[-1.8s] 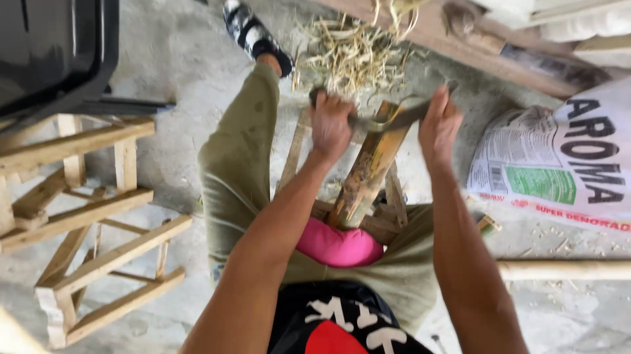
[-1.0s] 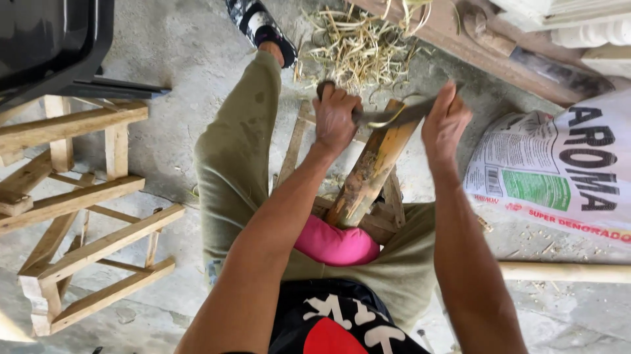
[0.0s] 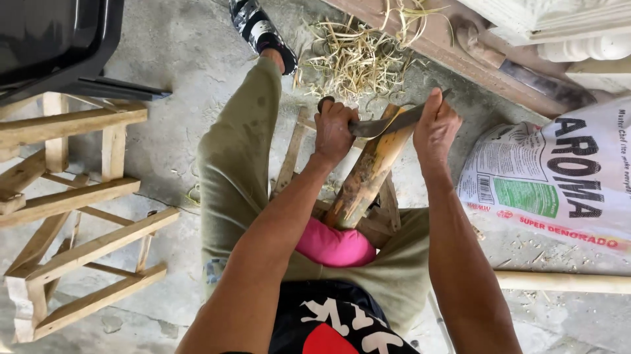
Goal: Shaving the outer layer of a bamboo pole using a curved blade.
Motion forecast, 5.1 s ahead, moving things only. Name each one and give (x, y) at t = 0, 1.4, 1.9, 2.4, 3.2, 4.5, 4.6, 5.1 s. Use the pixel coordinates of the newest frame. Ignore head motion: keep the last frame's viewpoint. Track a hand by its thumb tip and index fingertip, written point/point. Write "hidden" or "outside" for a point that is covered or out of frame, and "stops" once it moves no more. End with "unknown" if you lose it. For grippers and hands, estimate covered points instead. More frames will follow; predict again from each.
curved blade knife: (380, 128) (326, 126) (316, 132) (301, 158) (319, 139) (330, 151) (333, 153) (340, 107)
partly shaved bamboo pole: (372, 169) (357, 169) (350, 166) (337, 182) (352, 151) stops
left hand: (357, 115)/(355, 124) (338, 155)/(337, 170) (333, 165)/(339, 175) (310, 181)/(312, 195) (302, 127)/(289, 136) (312, 126)/(304, 135) (316, 119)/(307, 128) (321, 84)/(316, 88)
right hand: (438, 91)/(431, 123) (342, 149)/(387, 139) (340, 152)/(383, 144) (332, 178)/(328, 158) (418, 141)/(402, 155) (391, 132)/(378, 159) (397, 127)/(383, 154) (408, 82)/(387, 103)

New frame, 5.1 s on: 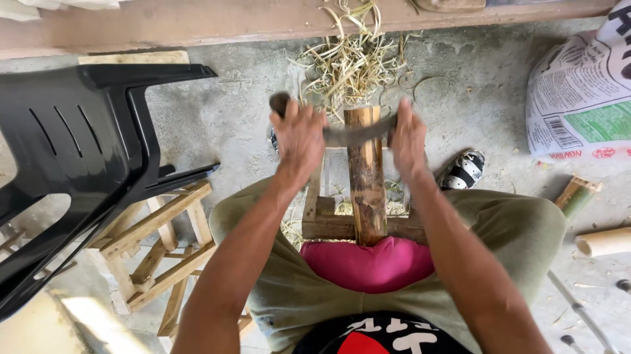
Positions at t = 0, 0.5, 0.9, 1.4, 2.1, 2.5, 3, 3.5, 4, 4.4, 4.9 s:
curved blade knife: (347, 137) (349, 129) (350, 159) (344, 95) (341, 102) (348, 166) (355, 172) (356, 114) (362, 173) (362, 153) (365, 116)
left hand: (324, 121)/(321, 125) (326, 112)/(321, 108) (323, 140)/(319, 142) (321, 80)/(316, 83) (317, 88)/(310, 93) (324, 146)/(322, 153) (333, 155)/(329, 168) (331, 108)/(331, 111) (336, 156)/(334, 167) (334, 144)/(337, 140) (352, 118)/(343, 115)
right hand: (409, 99)/(395, 122) (412, 100)/(398, 126) (407, 128)/(395, 153) (404, 55)/(392, 79) (396, 61)/(385, 88) (403, 128)/(394, 149) (407, 134)/(396, 156) (414, 68)/(411, 98) (417, 134)/(413, 160) (416, 111)/(409, 137) (426, 74)/(418, 99)

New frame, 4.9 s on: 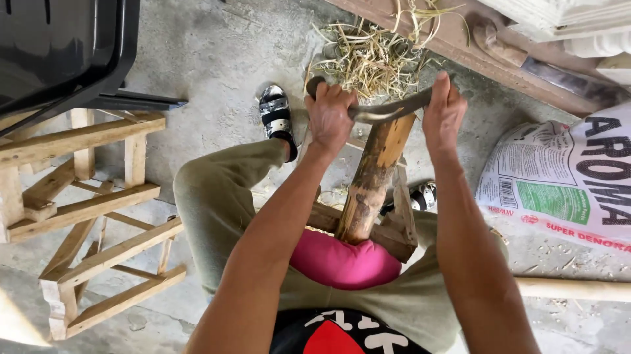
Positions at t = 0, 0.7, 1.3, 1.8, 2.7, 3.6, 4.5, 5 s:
curved blade knife: (377, 113) (379, 111) (380, 125) (378, 103) (350, 107) (358, 134) (365, 148) (356, 209)
partly shaved bamboo pole: (375, 179) (375, 179) (375, 179) (375, 179) (373, 186) (369, 194) (375, 189) (375, 189)
left hand: (363, 112)/(355, 108) (363, 104)/(360, 113) (359, 110)/(354, 121) (354, 109)/(357, 104) (363, 131)/(365, 148) (347, 145)/(347, 160) (343, 120)/(332, 129) (339, 181)/(329, 191)
right hand: (446, 82)/(431, 106) (448, 69)/(446, 105) (441, 83)/(431, 111) (439, 65)/(431, 93) (351, 196)/(380, 184) (361, 216)/(358, 189) (440, 117)/(419, 138) (417, 190)/(411, 216)

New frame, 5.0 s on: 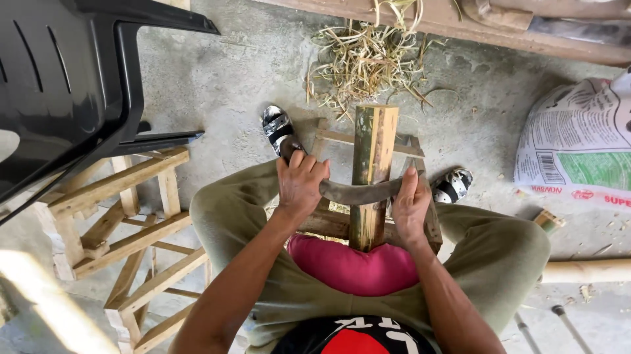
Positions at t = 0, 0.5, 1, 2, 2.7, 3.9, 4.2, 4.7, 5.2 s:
curved blade knife: (351, 195) (351, 99) (351, 142) (350, 109) (343, 108) (347, 173) (342, 87) (344, 151) (344, 129)
left hand: (330, 167)/(322, 178) (321, 80)/(324, 90) (324, 116)/(321, 121) (326, 88)/(321, 95) (319, 89)/(315, 96) (322, 150)/(317, 162) (314, 80)/(315, 84) (319, 128)/(315, 140) (316, 120)/(317, 119)
right hand: (412, 170)/(410, 198) (429, 54)/(414, 82) (422, 112)/(403, 135) (422, 68)/(406, 91) (414, 68)/(395, 95) (404, 139)/(400, 162) (407, 41)/(400, 75) (397, 108)/(393, 136) (398, 82)/(391, 104)

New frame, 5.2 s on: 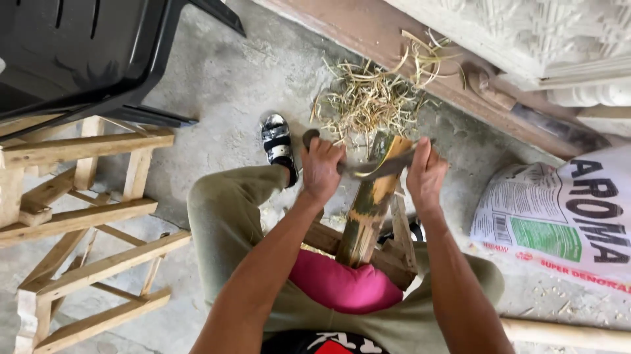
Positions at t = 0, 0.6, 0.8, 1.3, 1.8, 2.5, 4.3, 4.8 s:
curved blade knife: (367, 170) (358, 184) (369, 130) (359, 181) (382, 117) (350, 165) (386, 223) (414, 224)
partly shaved bamboo pole: (374, 201) (374, 201) (374, 201) (374, 201) (374, 201) (367, 231) hidden hidden
left hand: (342, 156)/(343, 155) (340, 165)/(332, 176) (346, 116)/(344, 125) (340, 161)/(334, 171) (372, 132)/(365, 141) (363, 185)/(372, 201) (386, 244)/(380, 229) (415, 245)/(405, 236)
right hand: (426, 140)/(414, 157) (414, 161)/(405, 185) (430, 91)/(421, 116) (413, 152)/(406, 178) (463, 112)/(449, 130) (336, 252)/(368, 245) unknown

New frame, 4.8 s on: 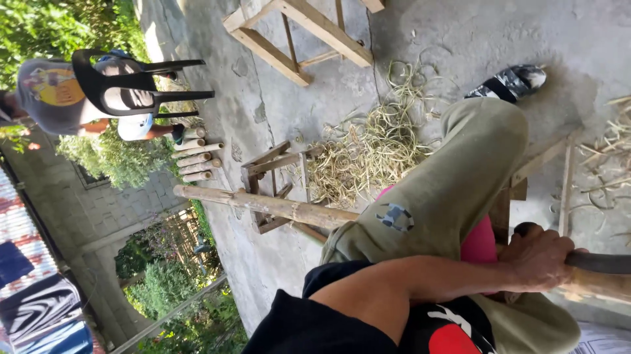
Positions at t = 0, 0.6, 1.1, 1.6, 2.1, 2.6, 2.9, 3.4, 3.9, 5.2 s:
curved blade knife: (596, 263) (571, 220) (625, 241) (593, 246) outside (607, 268) outside outside outside outside
partly shaved bamboo pole: hidden (550, 245) (577, 219) stops
left hand: (573, 275)/(567, 258) (544, 238)/(536, 243) (621, 210)/(620, 206) outside/(615, 219) outside outside outside outside outside outside

